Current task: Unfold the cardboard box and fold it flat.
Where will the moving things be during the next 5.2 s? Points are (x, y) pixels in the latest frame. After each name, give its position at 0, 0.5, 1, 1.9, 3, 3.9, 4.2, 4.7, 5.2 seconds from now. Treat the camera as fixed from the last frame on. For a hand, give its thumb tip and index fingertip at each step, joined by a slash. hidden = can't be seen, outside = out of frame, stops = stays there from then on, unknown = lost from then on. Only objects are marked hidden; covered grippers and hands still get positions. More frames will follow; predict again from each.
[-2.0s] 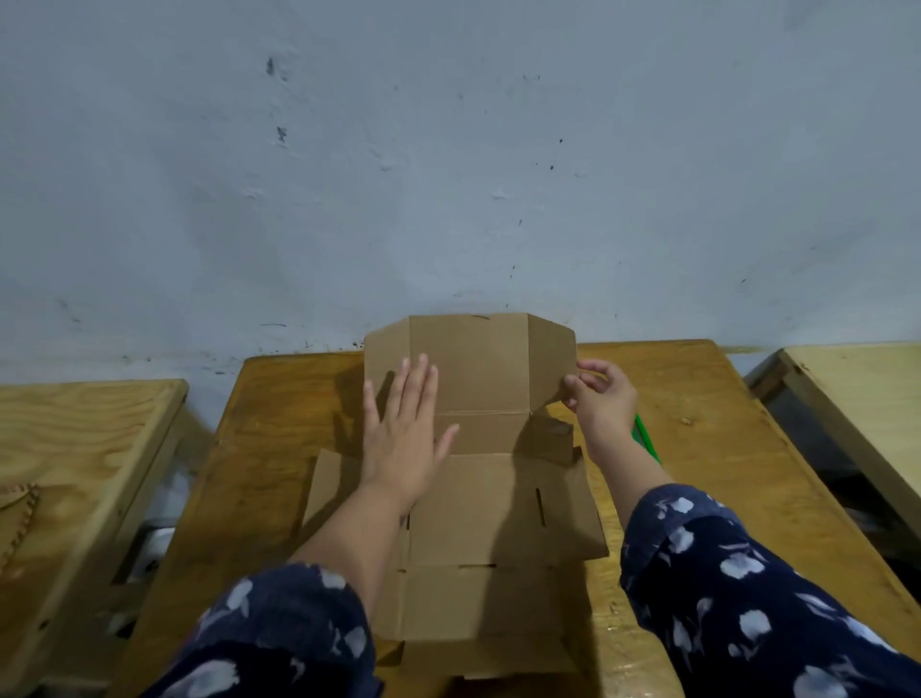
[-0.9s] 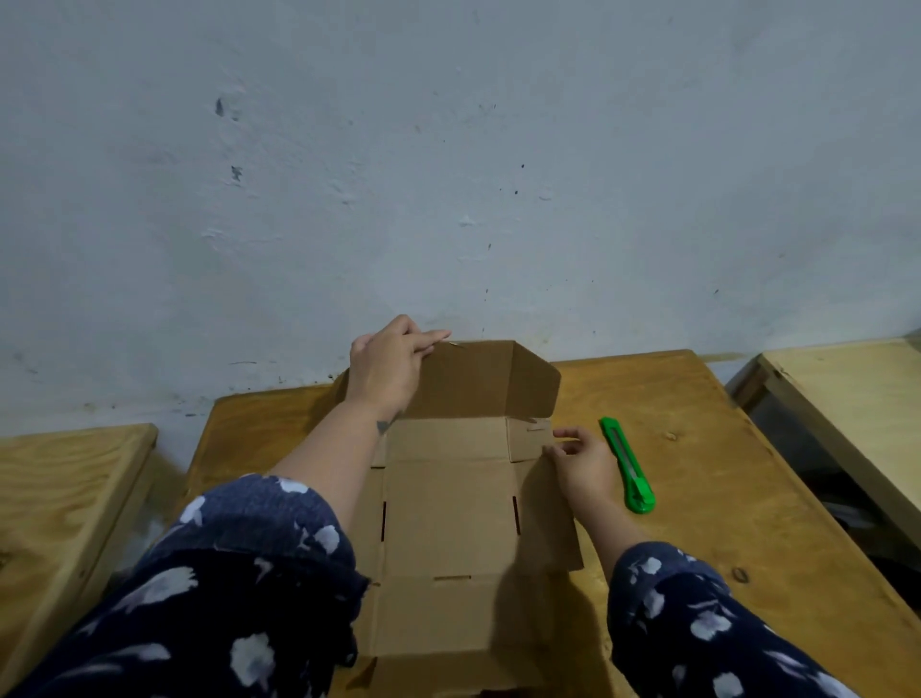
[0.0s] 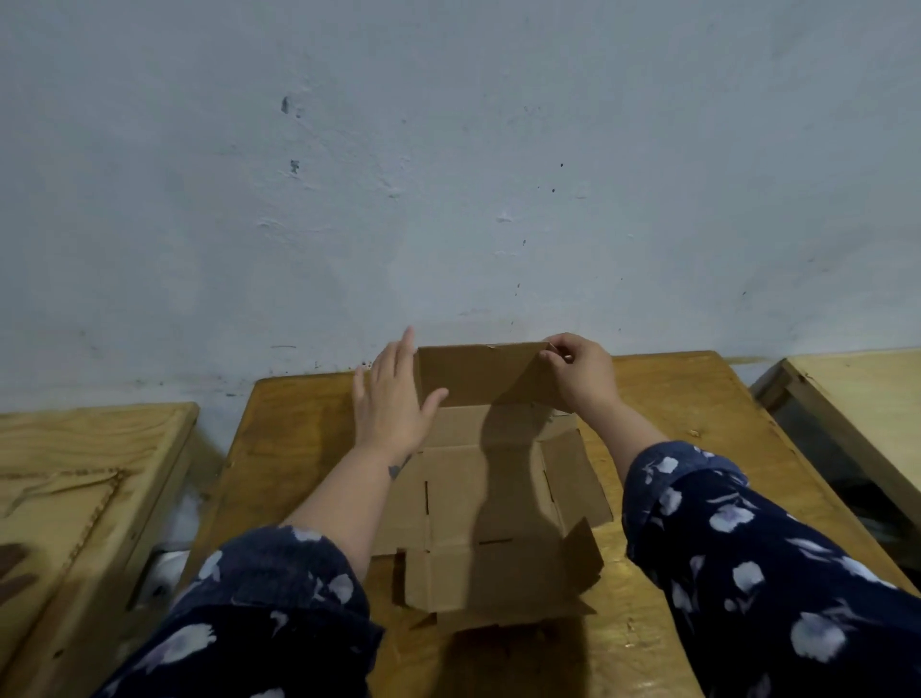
brown cardboard box: (486, 482) (479, 484) (465, 463) (462, 464) (458, 471) (441, 472) (441, 472) (452, 470) (476, 463)
left hand: (444, 382)/(405, 325) (435, 558)/(371, 480) (432, 517)/(373, 452) (454, 458)/(438, 420) (448, 474)/(436, 434) (403, 460)/(380, 423) (367, 480)/(324, 439) (382, 471)/(387, 492) (456, 457)/(448, 441)
right hand: (546, 346)/(541, 345) (553, 348)/(546, 348) (553, 392)/(542, 386) (562, 519)/(545, 494) (555, 450)/(572, 410) (478, 469)/(492, 432) (478, 470)/(492, 432) (480, 471)/(494, 432) (486, 465)/(496, 429)

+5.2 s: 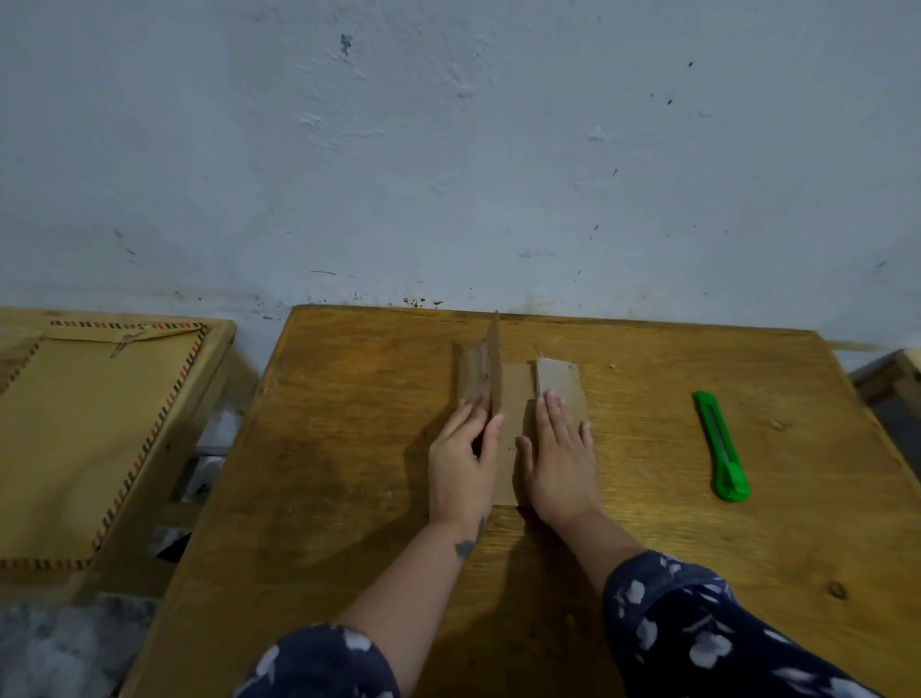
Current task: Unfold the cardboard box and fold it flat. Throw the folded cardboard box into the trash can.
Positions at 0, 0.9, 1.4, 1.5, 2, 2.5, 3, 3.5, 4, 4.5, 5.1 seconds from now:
brown cardboard box: (518, 427) (533, 428) (533, 430) (533, 427) (530, 420) (531, 422) (526, 447) (769, 558) outside outside outside
left hand: (497, 420)/(489, 400) (524, 446)/(514, 423) (536, 452)/(525, 408) (537, 442)/(525, 403) (526, 391)/(511, 347) (523, 398)/(518, 360) (517, 415)/(496, 381) (758, 517)/(747, 448) outside outside outside
right hand: (528, 431)/(544, 392) (544, 436)/(555, 394) (539, 437)/(548, 398) (547, 423)/(547, 398) (541, 389)/(560, 353) (552, 396)/(554, 358) (559, 411)/(577, 382) (841, 544)/(897, 492) outside outside outside

